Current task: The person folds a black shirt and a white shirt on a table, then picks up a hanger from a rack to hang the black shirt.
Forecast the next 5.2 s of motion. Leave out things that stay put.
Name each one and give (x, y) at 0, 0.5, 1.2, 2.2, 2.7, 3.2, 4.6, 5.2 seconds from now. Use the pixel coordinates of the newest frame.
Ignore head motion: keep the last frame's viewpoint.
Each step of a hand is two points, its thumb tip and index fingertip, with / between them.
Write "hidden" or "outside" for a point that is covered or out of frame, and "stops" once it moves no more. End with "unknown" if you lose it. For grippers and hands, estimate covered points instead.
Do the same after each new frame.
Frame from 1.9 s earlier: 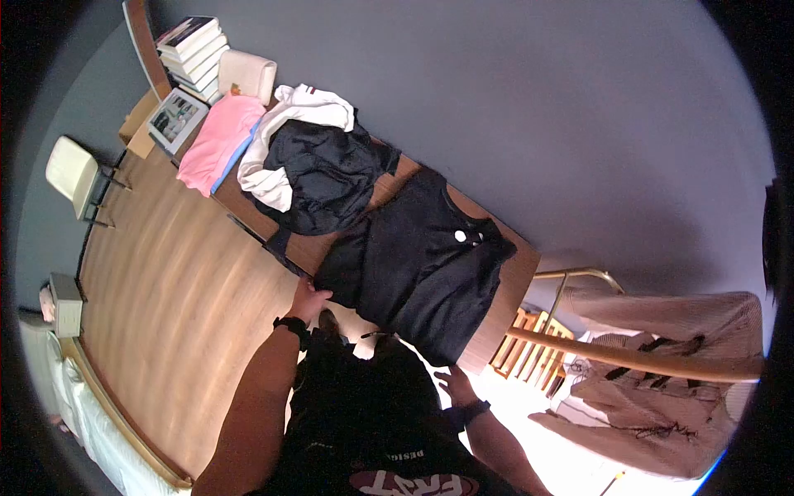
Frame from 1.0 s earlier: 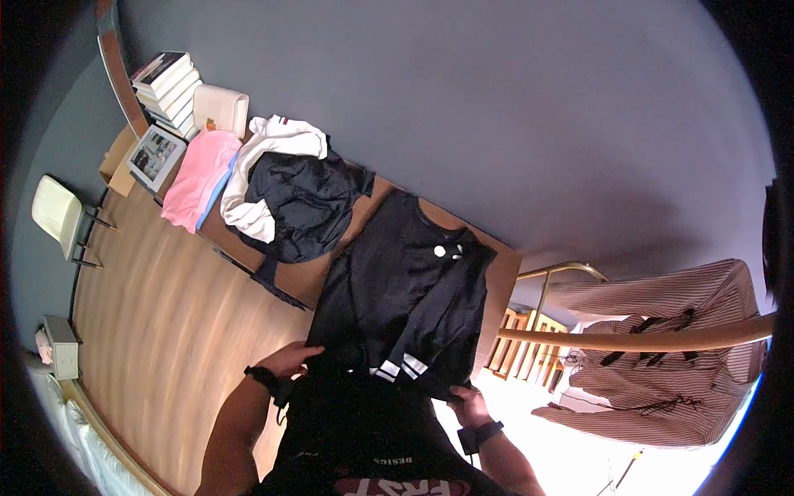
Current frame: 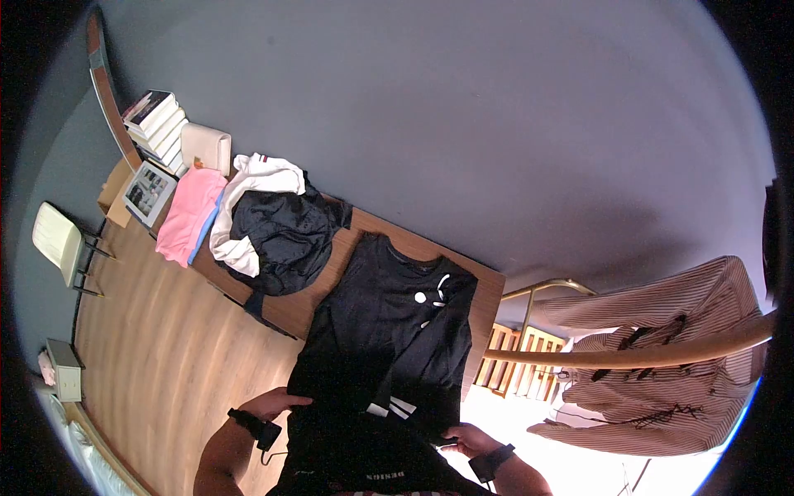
black long-sleeved shirt: (385, 332) (393, 322) (400, 294) (379, 315) (389, 311) (395, 315) (394, 319) (397, 321)
left hand: (311, 403)/(310, 402) (314, 342)/(328, 345) (329, 316)/(312, 304) (309, 347)/(305, 347) (308, 344)/(306, 343) (311, 345)/(316, 350) (323, 352)/(320, 350) (335, 340)/(327, 327)
right hand: (446, 433)/(442, 433) (462, 396)/(459, 395) (443, 363)/(472, 346) (448, 345)/(463, 335) (461, 334)/(459, 332) (450, 366)/(462, 351) (452, 373)/(458, 352) (449, 373)/(453, 356)

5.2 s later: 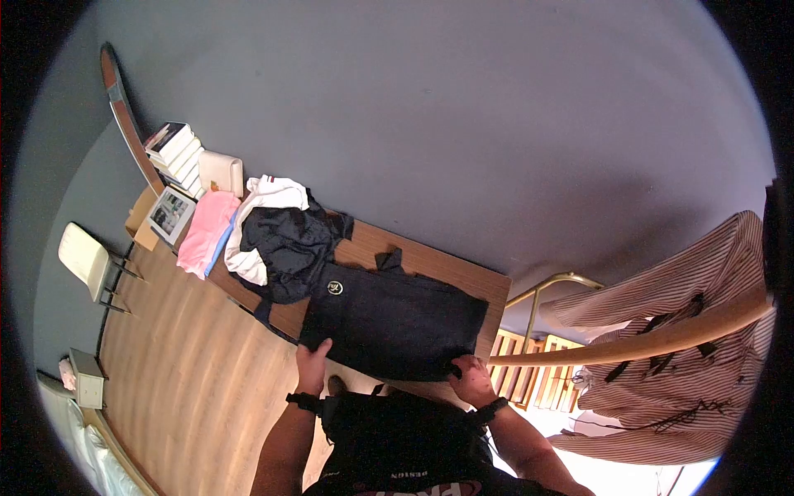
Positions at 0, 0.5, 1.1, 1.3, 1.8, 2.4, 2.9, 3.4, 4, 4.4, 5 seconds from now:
black long-sleeved shirt: (392, 324) (429, 324) (428, 324) (433, 327) (436, 326) (415, 333) (351, 349) (244, 361) (215, 366) (200, 330) (189, 270)
left hand: (329, 339)/(323, 328) (418, 387)/(421, 377) (391, 366)/(379, 359) (397, 366)/(383, 361) (407, 361)/(407, 363) (408, 368)/(419, 361) (325, 378)/(346, 390) (228, 378)/(252, 375) (183, 377)/(200, 369) (176, 371)/(186, 361) (167, 302)/(184, 306)
right hand: (450, 378)/(455, 361) (461, 383)/(466, 369) (447, 362)/(452, 353) (458, 373)/(467, 369) (449, 387)/(446, 396) (444, 359)/(426, 353) (354, 351)/(367, 324) (217, 368)/(222, 347) (193, 373)/(194, 351) (175, 330)/(174, 307) (153, 245)/(162, 228)

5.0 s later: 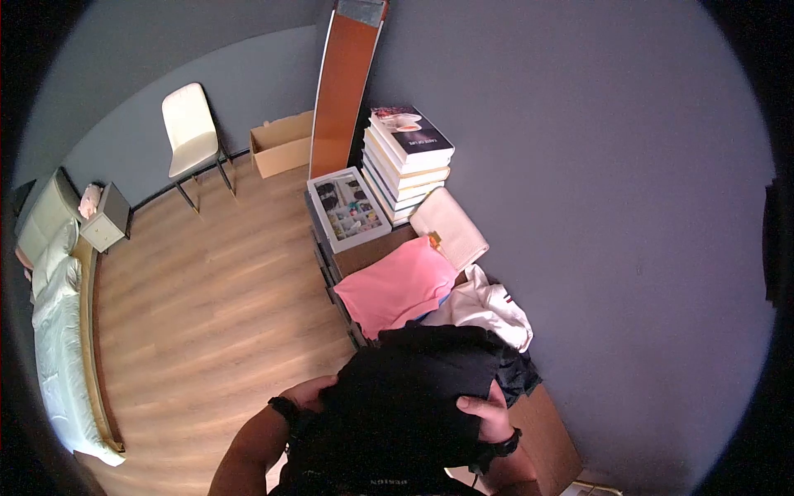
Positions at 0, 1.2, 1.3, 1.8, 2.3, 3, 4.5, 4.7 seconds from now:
black long-sleeved shirt: (412, 378) (398, 276) (398, 276) (401, 268) stops
left hand: (338, 373)/(349, 378) (359, 312)/(360, 316) (361, 288)/(361, 287) (382, 284)/(376, 283) (386, 274)/(386, 280) (386, 287)/(391, 295) (363, 307)/(370, 301) (358, 306)/(365, 298)
right hand: (458, 404)/(459, 365) (418, 336)/(432, 327) (399, 336)/(410, 337) (371, 336)/(385, 335) (387, 332)/(387, 326) (398, 321)/(417, 305) (414, 300)/(427, 285) (397, 303)/(411, 288)

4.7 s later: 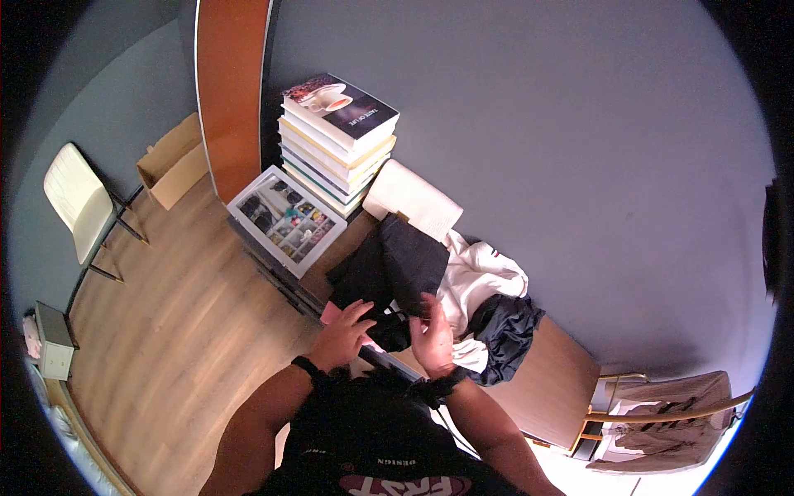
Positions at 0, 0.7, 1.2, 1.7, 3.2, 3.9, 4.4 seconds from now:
left hand: (368, 336)/(371, 325) (381, 301)/(368, 296) (354, 292)/(346, 291) (351, 290)/(343, 287) (423, 290)/(427, 263) (442, 297)/(449, 270) (413, 417)/(406, 406)
right hand: (414, 319)/(420, 297) (406, 341)/(428, 316) (401, 323)/(405, 324) (398, 318)/(397, 318) (415, 370)/(414, 358) (513, 398)/(510, 394) (535, 345)/(547, 318)

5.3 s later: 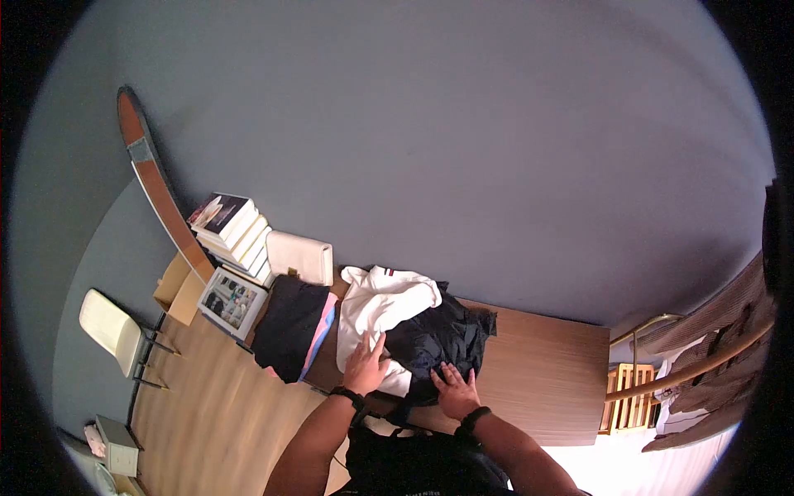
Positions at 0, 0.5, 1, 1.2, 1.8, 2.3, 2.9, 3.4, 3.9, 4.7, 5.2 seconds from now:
white shirt: (375, 312) (373, 317) (370, 322) (372, 325) (346, 327) (293, 423) (378, 390) (376, 383) (365, 391) (383, 395) (388, 387)
left hand: (388, 362)/(382, 333) (381, 356)/(362, 347) (387, 359)/(361, 341) (377, 357)/(371, 353) (265, 332)/(264, 319) (197, 392)/(202, 390) (313, 380)/(316, 374) (404, 418)/(388, 397) (406, 412)/(391, 389) (363, 395)/(359, 376) (349, 405)/(347, 392)
right hand: (441, 394)/(435, 369) (439, 400)/(432, 374) (434, 403)/(429, 374) (429, 406)/(426, 376) (412, 388)/(402, 364) (392, 380)/(392, 347) (436, 355)/(422, 351) (411, 365)/(401, 351) (398, 412)/(377, 390) (413, 395)/(396, 374) (434, 363)/(428, 346)

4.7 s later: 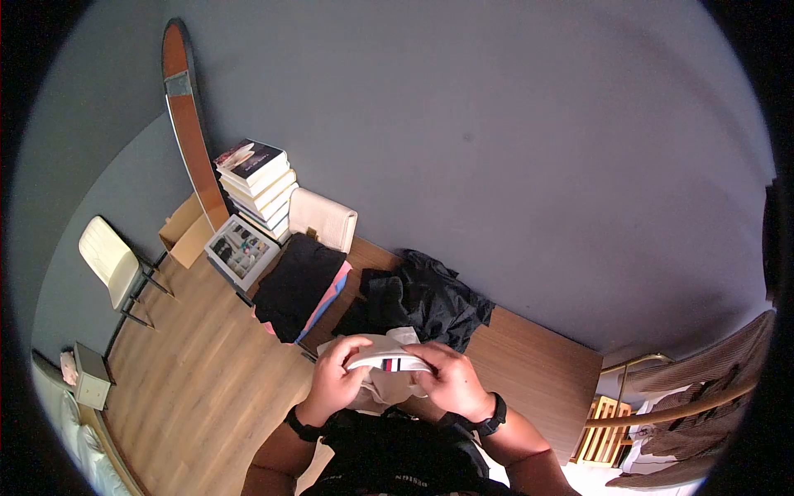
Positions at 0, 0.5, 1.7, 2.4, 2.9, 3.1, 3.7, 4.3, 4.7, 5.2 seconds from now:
white shirt: (385, 370) (390, 362) (344, 356) (342, 330) (360, 319) (381, 285) (424, 282) (391, 341) (391, 341) hidden
gray patterned garment: hidden hidden (372, 388) (370, 410) (370, 410) (370, 410) (370, 410) (370, 410) (370, 410) (371, 400)
left hand: (368, 364)/(368, 344) (348, 373)/(349, 359) (278, 372)/(240, 352) (213, 312)/(198, 324) (250, 285)/(253, 284) (315, 266)/(336, 249) (275, 391)/(277, 391) outside outside outside/(336, 493)
right hand: (419, 373)/(408, 349) (447, 345)/(445, 326) (441, 341)/(429, 327) (431, 286)/(433, 280) (462, 265)/(449, 263) (441, 264)/(425, 244) (475, 188)/(477, 173) (355, 470)/(347, 460) (375, 429)/(370, 414) (383, 413)/(377, 409)

